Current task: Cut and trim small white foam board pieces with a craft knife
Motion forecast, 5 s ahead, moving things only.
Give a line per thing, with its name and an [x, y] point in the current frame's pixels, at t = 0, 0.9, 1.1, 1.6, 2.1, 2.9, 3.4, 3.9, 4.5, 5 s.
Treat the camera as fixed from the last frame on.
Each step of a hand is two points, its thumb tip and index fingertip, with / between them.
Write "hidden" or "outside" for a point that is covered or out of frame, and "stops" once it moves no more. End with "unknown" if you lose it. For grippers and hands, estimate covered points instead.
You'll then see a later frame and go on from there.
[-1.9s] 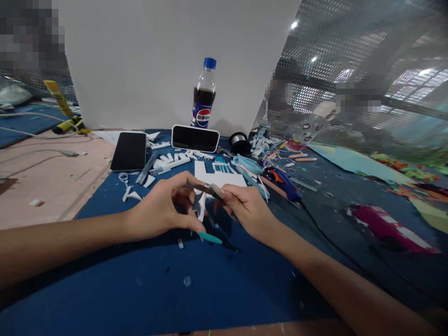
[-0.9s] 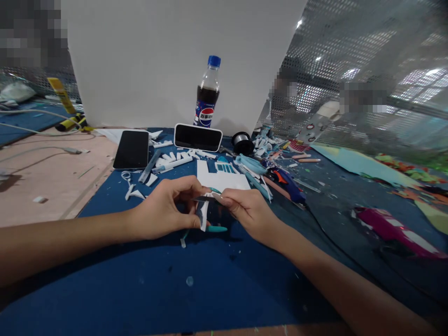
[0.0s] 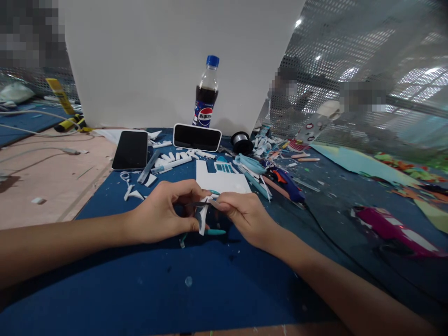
green-handled craft knife: [218, 203] [219, 206] [219, 206] [215, 210] [216, 208] [213, 211] [213, 213] [223, 200] stops
small curved white foam piece: [202, 216] [201, 216] [202, 216] [203, 218] [204, 217] [203, 217] [204, 218] [203, 209] [202, 205] [201, 205]
left hand: [201, 225]/[206, 206] [202, 224]/[204, 206] [205, 225]/[207, 207] [200, 226]/[208, 207] [201, 226]/[205, 206] [201, 224]/[210, 204] [202, 223]/[212, 203] [200, 214]/[201, 196] stops
right hand: [218, 202]/[227, 219] [220, 203]/[222, 218] [220, 203]/[223, 219] [218, 207]/[225, 223] [224, 205]/[227, 218] [220, 207]/[227, 221] [218, 211]/[229, 224] [227, 196]/[230, 214] [212, 210]/[212, 216] [212, 207]/[213, 214]

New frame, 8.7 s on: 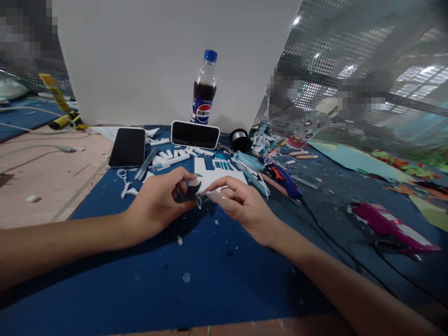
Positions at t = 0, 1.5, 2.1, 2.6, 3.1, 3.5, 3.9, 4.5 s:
green-handled craft knife: [223, 194] [234, 191] [215, 210] [207, 217] [208, 217] [227, 199] [223, 202] [221, 204]
left hand: [192, 198]/[194, 183] [192, 203]/[191, 187] [191, 201]/[189, 194] [184, 203]/[190, 199] [187, 204]/[189, 199] [192, 199]/[191, 192] [197, 201]/[192, 189] [192, 202]/[193, 191]
right hand: [213, 199]/[211, 195] [215, 189]/[212, 195] [203, 214]/[197, 214] [209, 222]/[217, 224] [209, 221]/[211, 222] [214, 200]/[208, 201] [207, 205]/[204, 212] [205, 205]/[210, 218]

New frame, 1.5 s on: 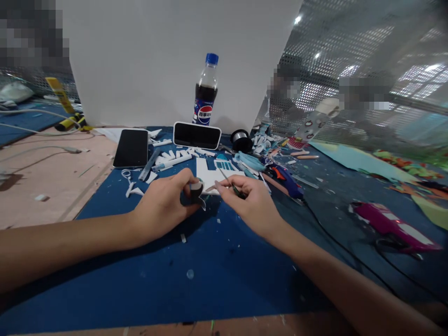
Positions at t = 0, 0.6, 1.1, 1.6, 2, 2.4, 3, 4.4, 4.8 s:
green-handled craft knife: [236, 190] [218, 209] [210, 216] [210, 216] [229, 198] [225, 201] [223, 202] [234, 189] [239, 182]
small curved white foam piece: [197, 190] [196, 190] [199, 197] [200, 196] [200, 193] [200, 190] [199, 192] [204, 196] [209, 196]
left hand: [195, 202]/[194, 187] [194, 200]/[192, 193] [187, 203]/[193, 198] [190, 203]/[192, 198] [195, 199]/[194, 192] [200, 200]/[195, 189] [195, 201]/[196, 190] [196, 196]/[208, 184] [206, 203]/[211, 183]
right hand: [218, 188]/[214, 194] [206, 212]/[200, 212] [212, 221]/[219, 222] [211, 219]/[214, 220] [216, 199]/[211, 200] [210, 204]/[207, 211] [208, 204]/[212, 217] [215, 191]/[214, 201] [219, 188]/[216, 193]

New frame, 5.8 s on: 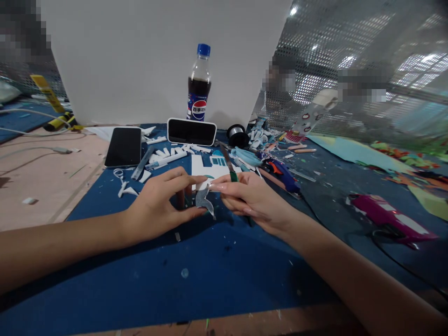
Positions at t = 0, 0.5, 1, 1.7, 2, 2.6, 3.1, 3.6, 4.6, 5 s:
green-handled craft knife: [234, 178] [229, 176] [219, 189] [218, 190] [218, 190] [219, 190] [220, 189] [225, 181] [219, 187] [220, 190]
small curved white foam piece: [204, 198] [201, 188] [200, 191] [201, 193] [202, 195] [202, 196] [202, 196] [200, 188] [195, 184] [193, 184]
left hand: [201, 202]/[208, 181] [197, 195]/[204, 171] [197, 196]/[205, 171] [199, 200]/[206, 178] [200, 202]/[208, 177] [200, 203]/[209, 179] [200, 201]/[209, 178] [195, 192]/[202, 172] [194, 188]/[191, 174] [193, 192]/[187, 180]
right hand: [212, 184]/[211, 194] [229, 166]/[228, 184] [219, 184]/[227, 199] [217, 184]/[225, 199] [215, 186]/[224, 201] [215, 188]/[220, 205] [221, 181]/[225, 201] [215, 188]/[211, 185] [212, 192]/[207, 195] [211, 201]/[203, 194]

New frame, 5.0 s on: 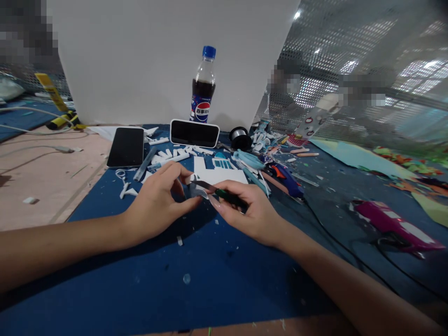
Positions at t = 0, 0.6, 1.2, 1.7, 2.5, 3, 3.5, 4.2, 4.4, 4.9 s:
green-handled craft knife: [223, 194] [224, 196] [226, 189] [229, 181] stops
small curved white foam piece: [195, 188] [192, 187] [205, 193] [209, 191] [209, 187] stops
left hand: [196, 195]/[190, 183] [200, 196]/[190, 183] [199, 195]/[205, 189] [202, 197]/[209, 184] [204, 195]/[208, 177] stops
right hand: [214, 205]/[206, 198] [215, 203]/[203, 191] [218, 201]/[211, 194] [224, 186]/[225, 200] [226, 183]/[225, 204] stops

